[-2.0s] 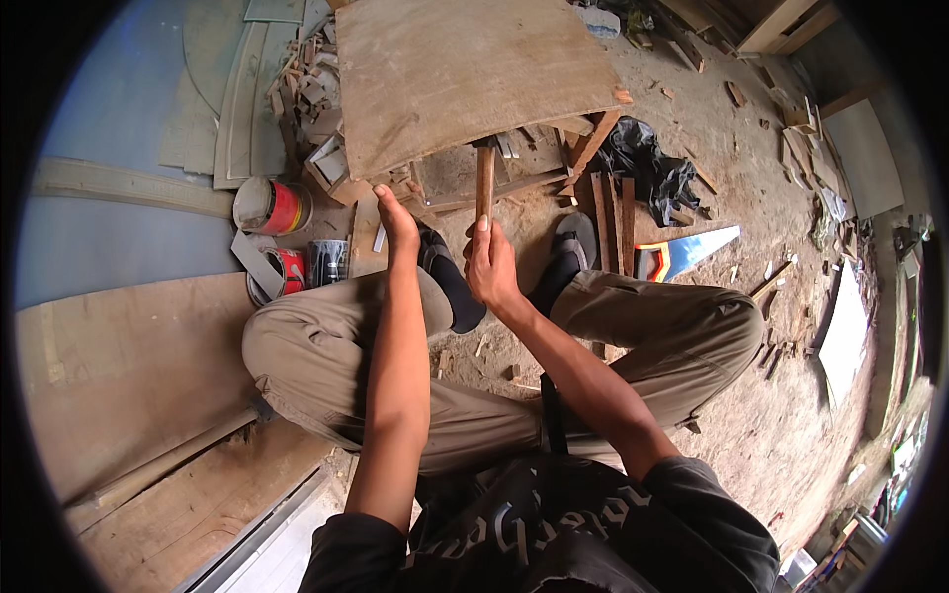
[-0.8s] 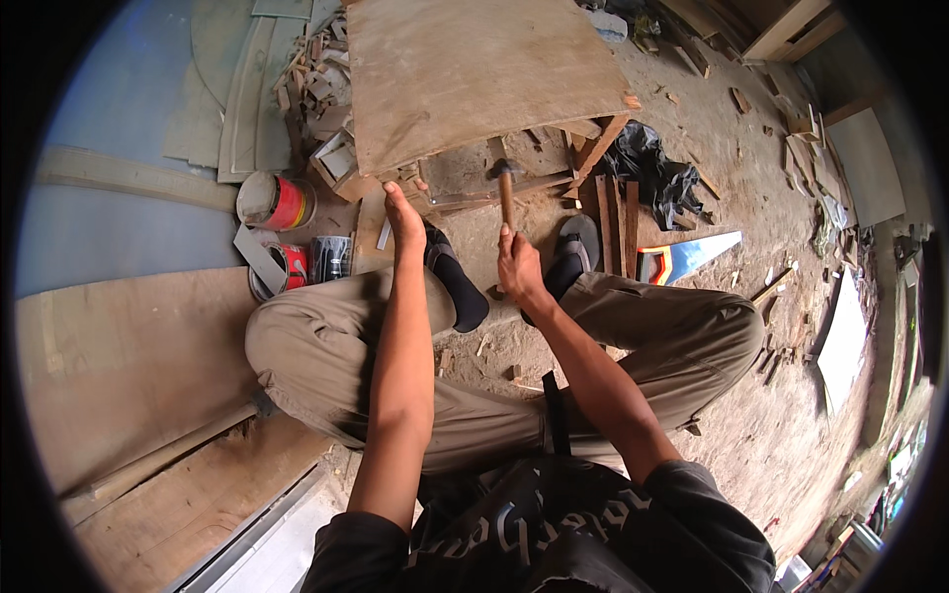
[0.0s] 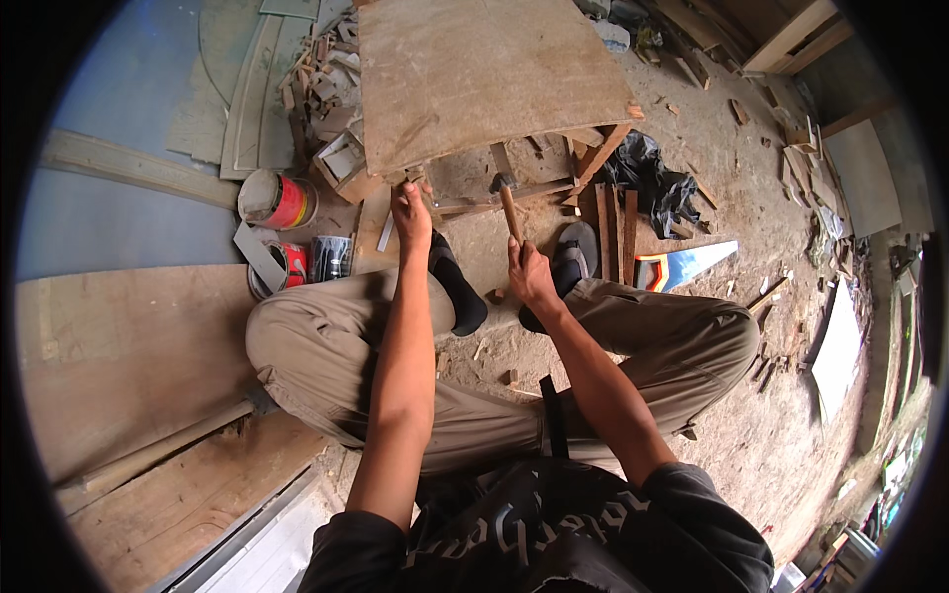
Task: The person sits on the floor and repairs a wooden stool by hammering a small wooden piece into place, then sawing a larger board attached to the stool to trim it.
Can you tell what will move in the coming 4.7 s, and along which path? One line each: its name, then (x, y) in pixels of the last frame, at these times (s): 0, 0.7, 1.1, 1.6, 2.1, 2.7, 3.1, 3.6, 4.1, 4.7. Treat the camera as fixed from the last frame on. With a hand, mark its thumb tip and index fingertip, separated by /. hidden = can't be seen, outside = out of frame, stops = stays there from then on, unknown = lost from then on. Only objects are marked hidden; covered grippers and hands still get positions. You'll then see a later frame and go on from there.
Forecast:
wooden-handled claw hammer: (510, 212) (490, 202) (498, 202) (532, 183) (529, 189) (552, 196) (545, 211) (608, 229) (626, 237) (626, 237)
left hand: (408, 182)/(417, 177) (404, 181)/(420, 185) (402, 180)/(421, 190) (404, 182)/(419, 189) (404, 181)/(417, 187) (363, 188)/(397, 163) (331, 129)/(375, 122) (382, 115)/(380, 120) (366, 113)/(372, 116) (370, 62)/(358, 97)
right hand: (509, 239)/(519, 254) (484, 237)/(483, 260) (497, 231)/(492, 252) (515, 216)/(503, 234) (511, 220)/(502, 240) (533, 226)/(539, 231) (536, 236)/(546, 238) (630, 249)/(643, 236) (635, 181)/(641, 188) (569, 39)/(590, 66)

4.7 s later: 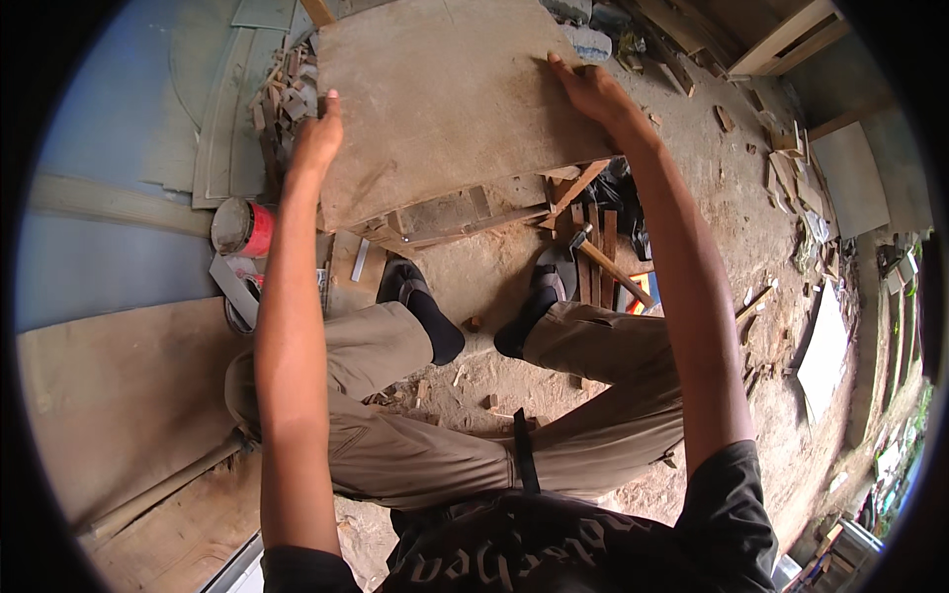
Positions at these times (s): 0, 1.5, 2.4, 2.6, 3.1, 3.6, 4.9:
plywood seat board: (457, 101) (458, 112) (446, 79) stops
long rough wooden stick: hidden hidden hidden hidden hidden (656, 235) (647, 280)
left hand: (334, 88)/(325, 123) (328, 87)/(324, 118) (429, 258)/(403, 231) (537, 241)/(542, 218) (574, 115)/(558, 84) (570, 113)/(555, 85) (616, 284)/(625, 244)
right hand: (548, 57)/(571, 83) (572, 48)/(591, 75) (594, 243)/(594, 244) (596, 253)/(598, 254) (643, 258)/(653, 242) (671, 240)/(678, 241) (701, 271)/(684, 278)

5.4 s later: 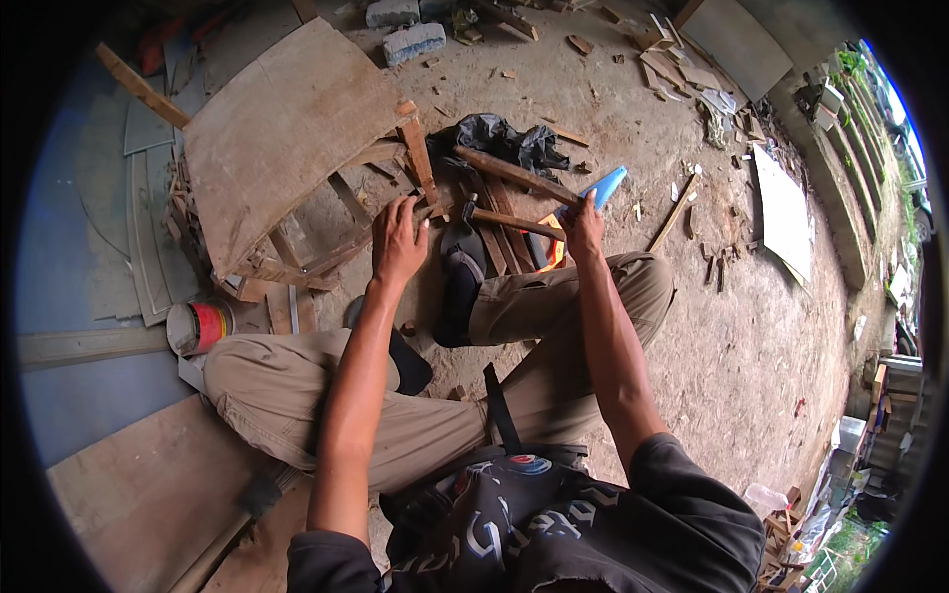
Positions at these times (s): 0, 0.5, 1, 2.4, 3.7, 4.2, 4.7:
flat dark wooden slat with holes: (486, 237) (486, 237) (479, 224) (479, 230) (464, 259) (479, 253) (479, 247)
left hand: (423, 221)/(414, 196) (407, 262)/(399, 239) (402, 268)/(392, 248) (480, 252)/(468, 226) (467, 232)/(462, 253) (468, 261)/(464, 255) (465, 268)/(456, 255)
right hand: (596, 190)/(573, 206) (488, 257)/(494, 254) (496, 261)/(498, 262) (501, 217)/(501, 200) (511, 212)/(504, 219) (514, 209)/(503, 213) (506, 213)/(501, 216)

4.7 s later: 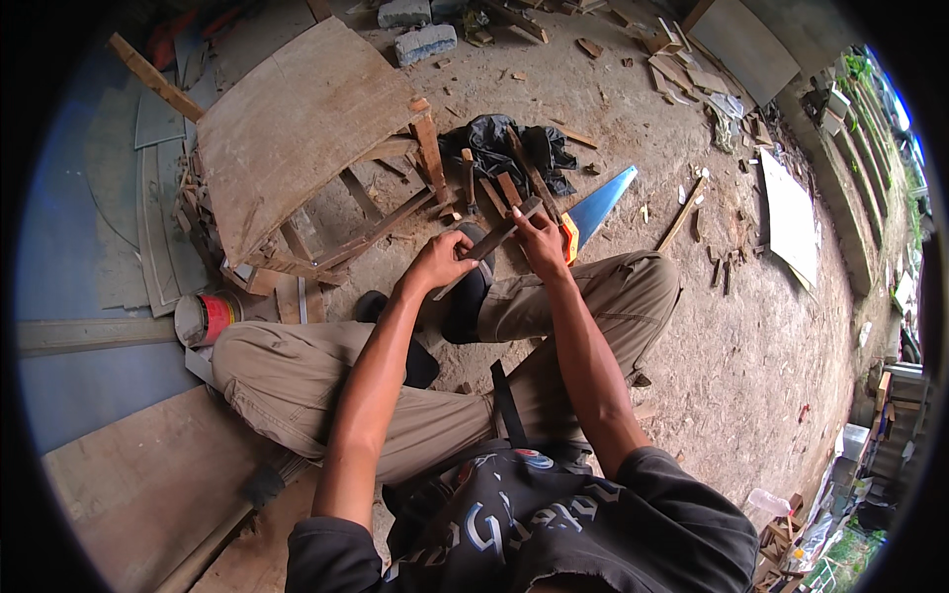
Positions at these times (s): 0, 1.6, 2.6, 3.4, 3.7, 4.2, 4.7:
flat dark wooden slat with holes: (489, 245) (486, 224) (486, 224) (489, 219) (487, 218) (485, 213) (469, 197)
left hand: (475, 264)/(467, 252) (445, 260)/(440, 251) (444, 261)/(438, 254) (423, 276)/(419, 267) (434, 270)/(430, 263) (440, 266)/(435, 257) (438, 226)/(429, 216)
right hand: (517, 211)/(512, 214) (538, 245)/(546, 245) (525, 223)/(531, 239) (498, 245)/(504, 238) (493, 244)/(502, 235) (492, 226)/(502, 226) (485, 211)/(489, 232)

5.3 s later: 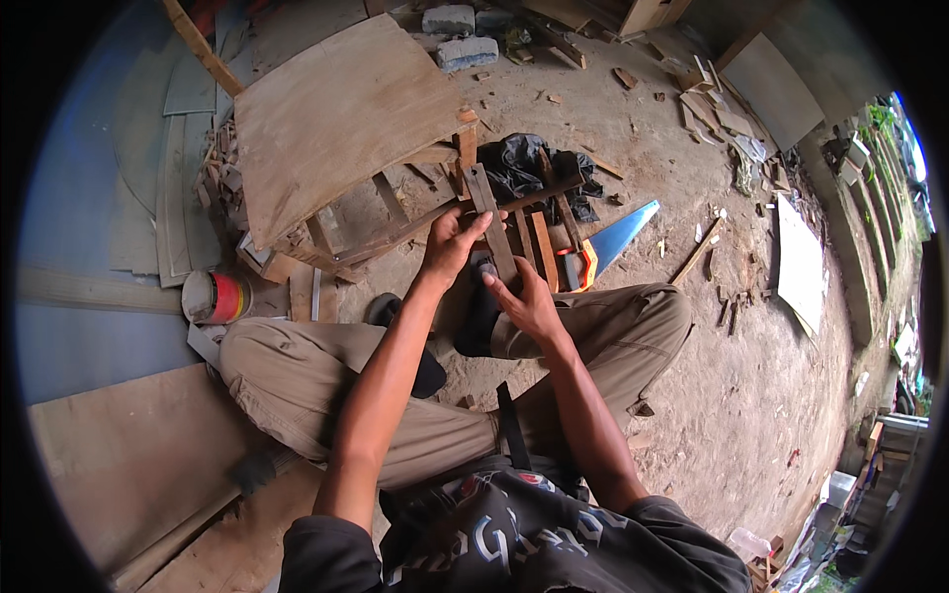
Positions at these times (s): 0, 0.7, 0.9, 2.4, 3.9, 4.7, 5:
flat dark wooden slat with holes: (492, 225) (469, 202) (479, 209) (337, 239) (329, 239) (324, 243) (320, 239)
left hand: (489, 215)/(496, 211) (441, 171)/(443, 163) (441, 179)/(435, 169) (343, 253)/(336, 254) (336, 244)/(327, 248) (333, 246)/(320, 248) (332, 245)/(318, 248)
right hand: (491, 275)/(501, 267) (515, 272)/(535, 250) (534, 264)/(551, 247) (348, 210)/(354, 218) (337, 210)/(345, 207) (333, 211)/(346, 207) (340, 199)/(341, 204)

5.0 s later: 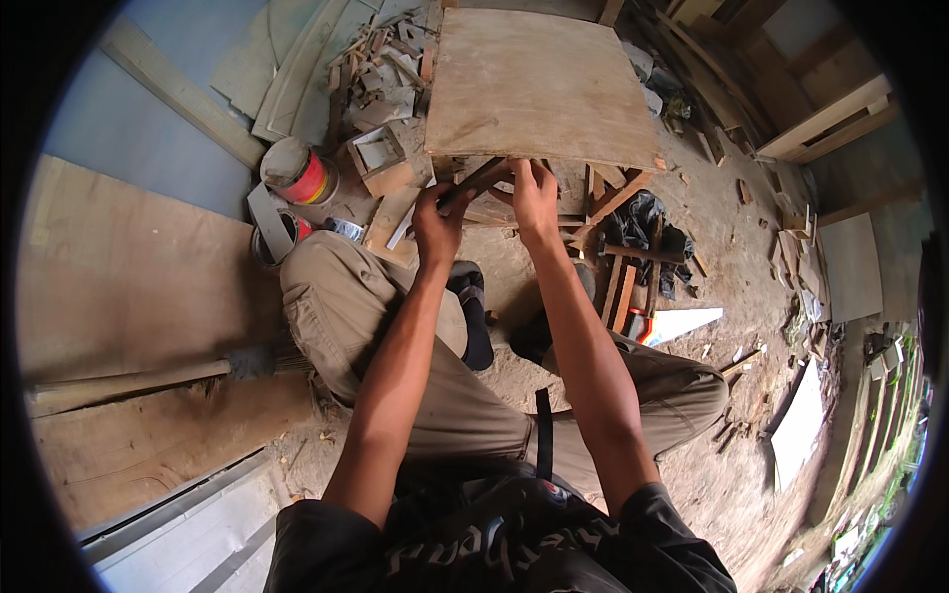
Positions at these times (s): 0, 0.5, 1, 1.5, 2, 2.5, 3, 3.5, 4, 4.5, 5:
flat dark wooden slat with holes: (474, 182) (474, 179) (476, 180) (485, 189) (518, 225) (539, 254) (538, 251) (511, 185) (484, 184) (474, 191) (473, 185)
left hand: (469, 193)/(452, 188) (473, 190)/(435, 182) (475, 191)/(446, 180) (479, 193)/(434, 177) (521, 231)/(495, 207) (548, 266)/(541, 239) (545, 262)/(539, 237) (504, 209)/(490, 191) (472, 191)/(452, 187) (411, 188)/(425, 177) (483, 203)/(439, 168)
right hand: (511, 160)/(503, 163) (517, 157)/(509, 157) (548, 157)/(516, 155) (523, 172)/(518, 173) (570, 218)/(565, 221) (590, 253)/(590, 249) (577, 251)/(576, 247) (500, 193)/(517, 190) (497, 178)/(509, 173) (498, 178)/(512, 190) (494, 174)/(501, 184)

